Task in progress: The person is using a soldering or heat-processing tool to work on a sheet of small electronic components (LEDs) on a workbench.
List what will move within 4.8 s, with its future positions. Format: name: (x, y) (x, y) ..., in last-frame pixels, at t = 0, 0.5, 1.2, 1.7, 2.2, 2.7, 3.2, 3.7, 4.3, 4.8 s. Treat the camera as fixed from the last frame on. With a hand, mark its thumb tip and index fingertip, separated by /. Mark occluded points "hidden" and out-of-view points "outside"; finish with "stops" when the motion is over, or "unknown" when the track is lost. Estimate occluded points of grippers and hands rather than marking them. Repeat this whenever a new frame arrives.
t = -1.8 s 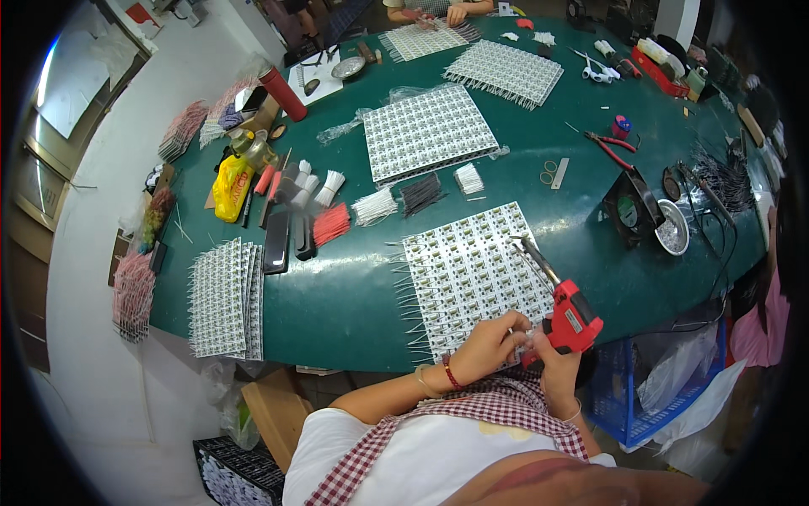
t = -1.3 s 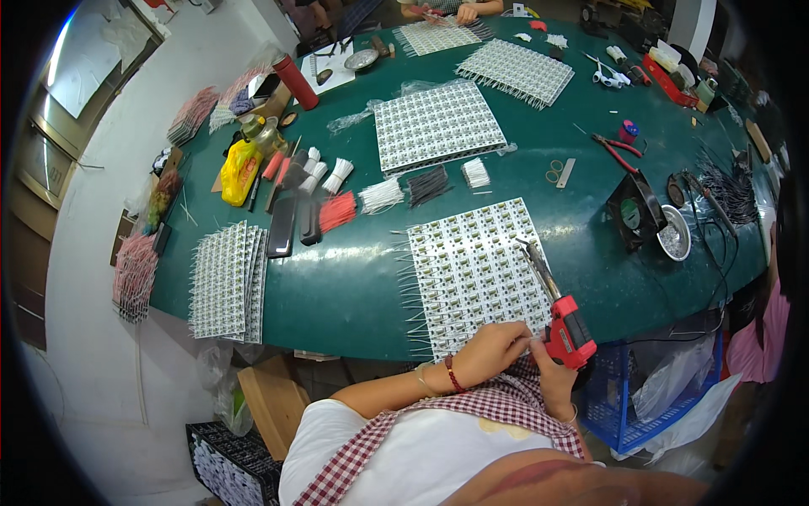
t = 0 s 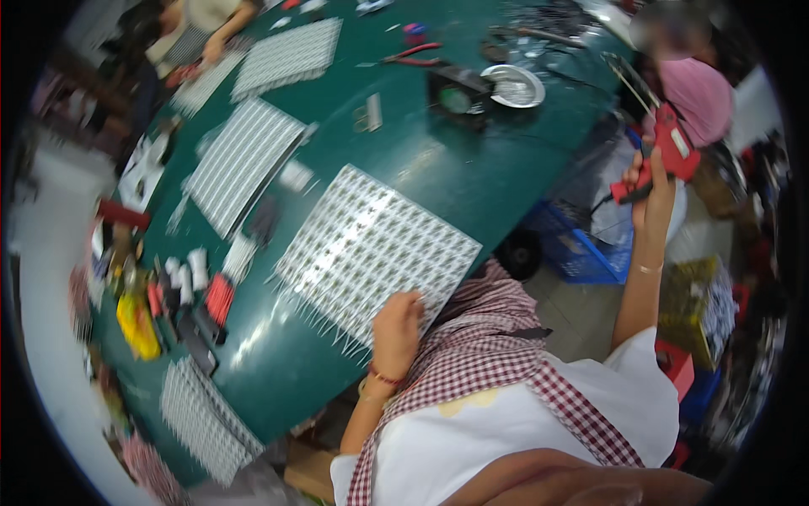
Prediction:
red and black soldering gun: (670, 142) (650, 165) (617, 199) (465, 263) (479, 282) (483, 283) (477, 281) (481, 285) (485, 289) (485, 294)
left hand: (414, 303)/(418, 296) (377, 306)/(380, 306) (340, 310)/(338, 303) (355, 306)/(358, 290) (361, 315)/(365, 296) (360, 316)/(365, 296) (357, 311)/(358, 296) (360, 315)/(365, 295) stops

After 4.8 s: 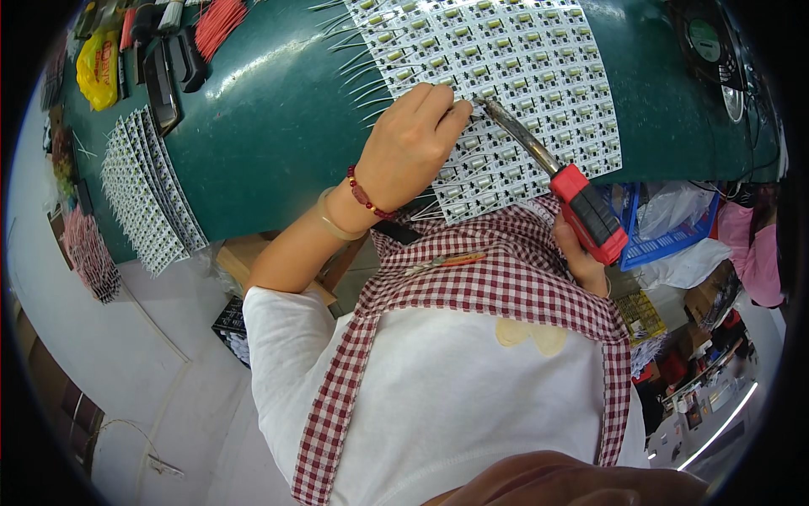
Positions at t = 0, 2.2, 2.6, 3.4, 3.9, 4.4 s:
red and black soldering gun: (580, 204) (579, 182) (599, 186) (583, 195) (582, 197) (602, 195)
left hand: (444, 123)/(467, 105) (440, 102)/(458, 87) (438, 102)/(458, 86) (435, 105)/(462, 94) stops
right hand: (551, 227)/(555, 212) (551, 209)/(553, 199) (564, 213)/(563, 197) (554, 221)/(557, 211) (552, 223)/(556, 209) (566, 223)/(563, 215)

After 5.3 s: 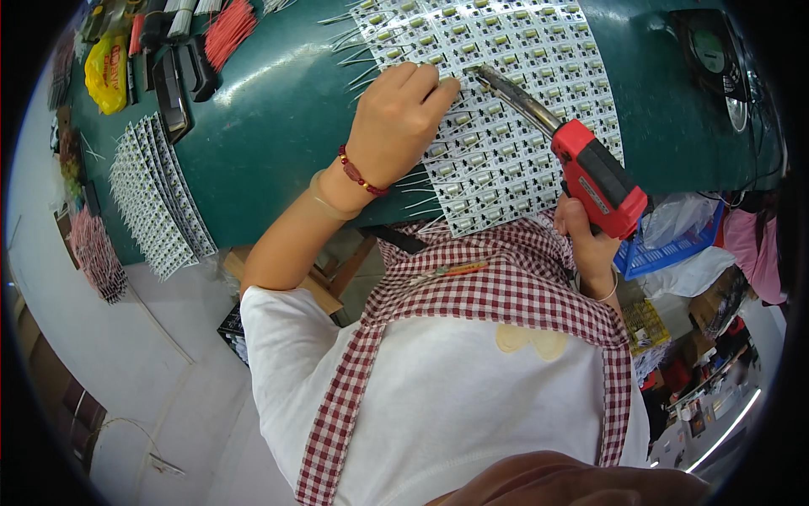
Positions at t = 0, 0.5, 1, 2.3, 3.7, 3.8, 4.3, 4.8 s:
red and black soldering gun: (589, 164) (582, 167) (593, 172) (595, 187) (587, 139) (582, 141) (584, 144) (602, 149)
left hand: (437, 95)/(454, 85) (438, 96)/(456, 84) (436, 95)/(456, 84) (441, 106)/(452, 93) (432, 78)/(449, 69) (433, 78)/(449, 69) (433, 86)/(438, 77) unknown
right hand: (562, 203)/(563, 193) (551, 206)/(559, 189) (571, 204)/(570, 204) (557, 222)/(561, 206) (568, 178)/(569, 180) (554, 183)/(567, 166) (553, 188)/(565, 170) (575, 183)/(574, 187)

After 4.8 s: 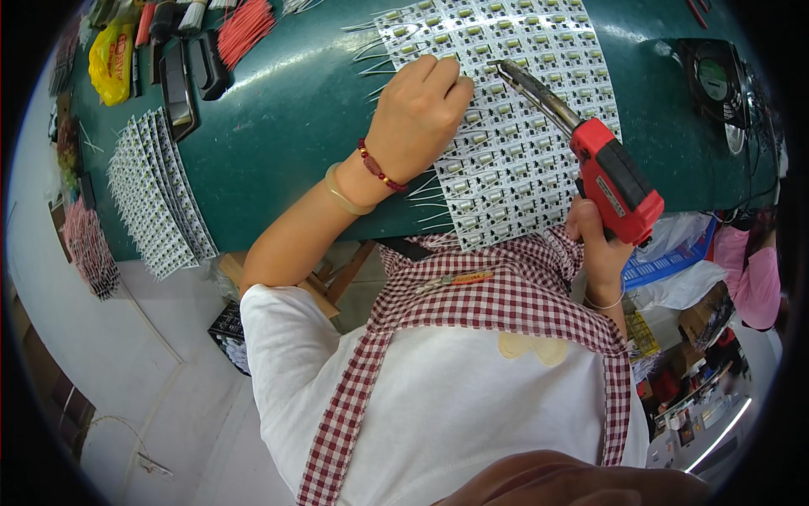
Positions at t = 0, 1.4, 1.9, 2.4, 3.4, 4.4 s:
red and black soldering gun: (607, 168) (603, 166) (597, 182) (597, 184) (620, 179) (595, 138)
right hand: (580, 200)/(579, 204) (581, 197)/(581, 195) (568, 216)/(574, 204) (560, 223)/(569, 206) (589, 211)/(593, 182) (568, 178)/(575, 169)

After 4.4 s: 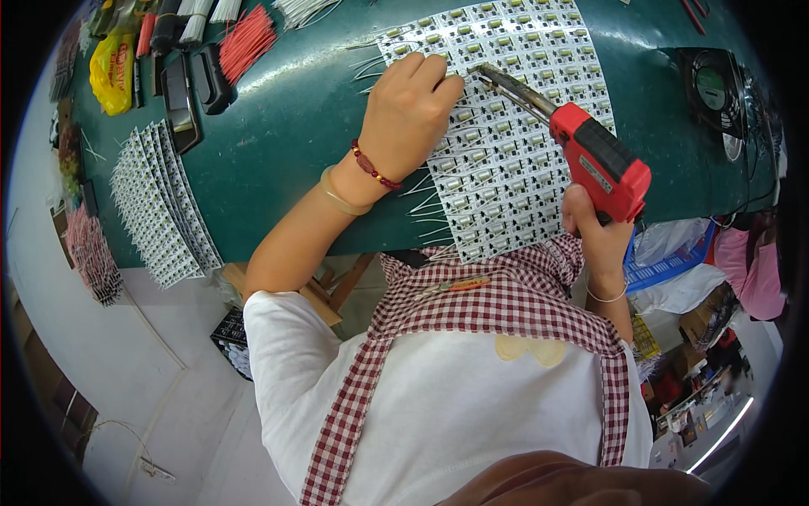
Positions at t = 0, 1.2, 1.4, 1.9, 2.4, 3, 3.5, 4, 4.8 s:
red and black soldering gun: (589, 149) (594, 155) (591, 154) (594, 155) (599, 162) (594, 172) (592, 175) (597, 176) (629, 152)
left hand: (444, 91)/(457, 84) (444, 93)/(459, 89) (445, 91)/(458, 87) (445, 92)/(458, 86) (444, 91)/(456, 85) (447, 92)/(460, 88) (446, 91)/(461, 88) (444, 94)/(461, 89) (437, 67)/(443, 63)
right hand: (562, 189)/(570, 180) (565, 198)/(574, 179) (564, 196)/(574, 179) (563, 196)/(574, 183) (569, 200)/(578, 192) (575, 204)/(577, 199) (567, 210)/(573, 202) (572, 208)/(572, 212) (606, 191)/(598, 160)

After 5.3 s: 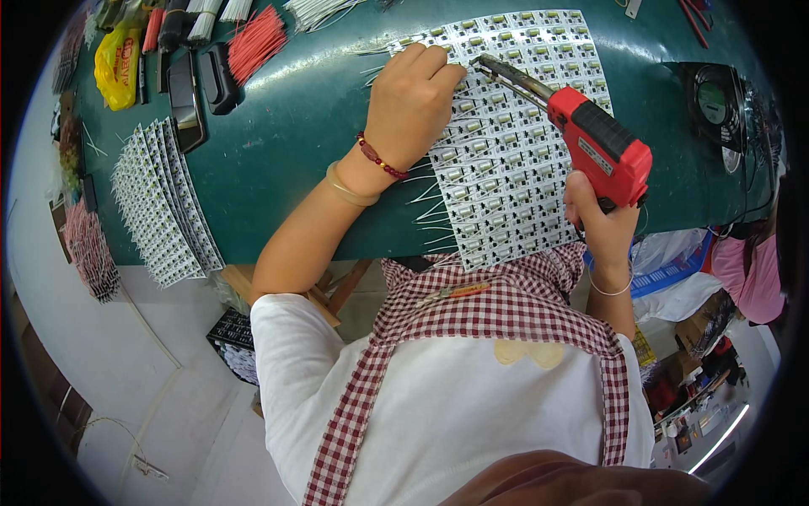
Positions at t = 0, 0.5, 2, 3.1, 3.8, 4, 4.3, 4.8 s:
red and black soldering gun: (589, 132) (593, 134) (588, 154) (619, 144) (588, 105) (578, 108) (586, 110) (597, 112)
right hand: (564, 175)/(572, 171) (568, 176)/(575, 170) (564, 191)/(571, 183) (587, 181)/(592, 181) (567, 148)/(575, 142) (561, 148)/(569, 144) (565, 152)/(571, 147) (574, 154)/(578, 147)

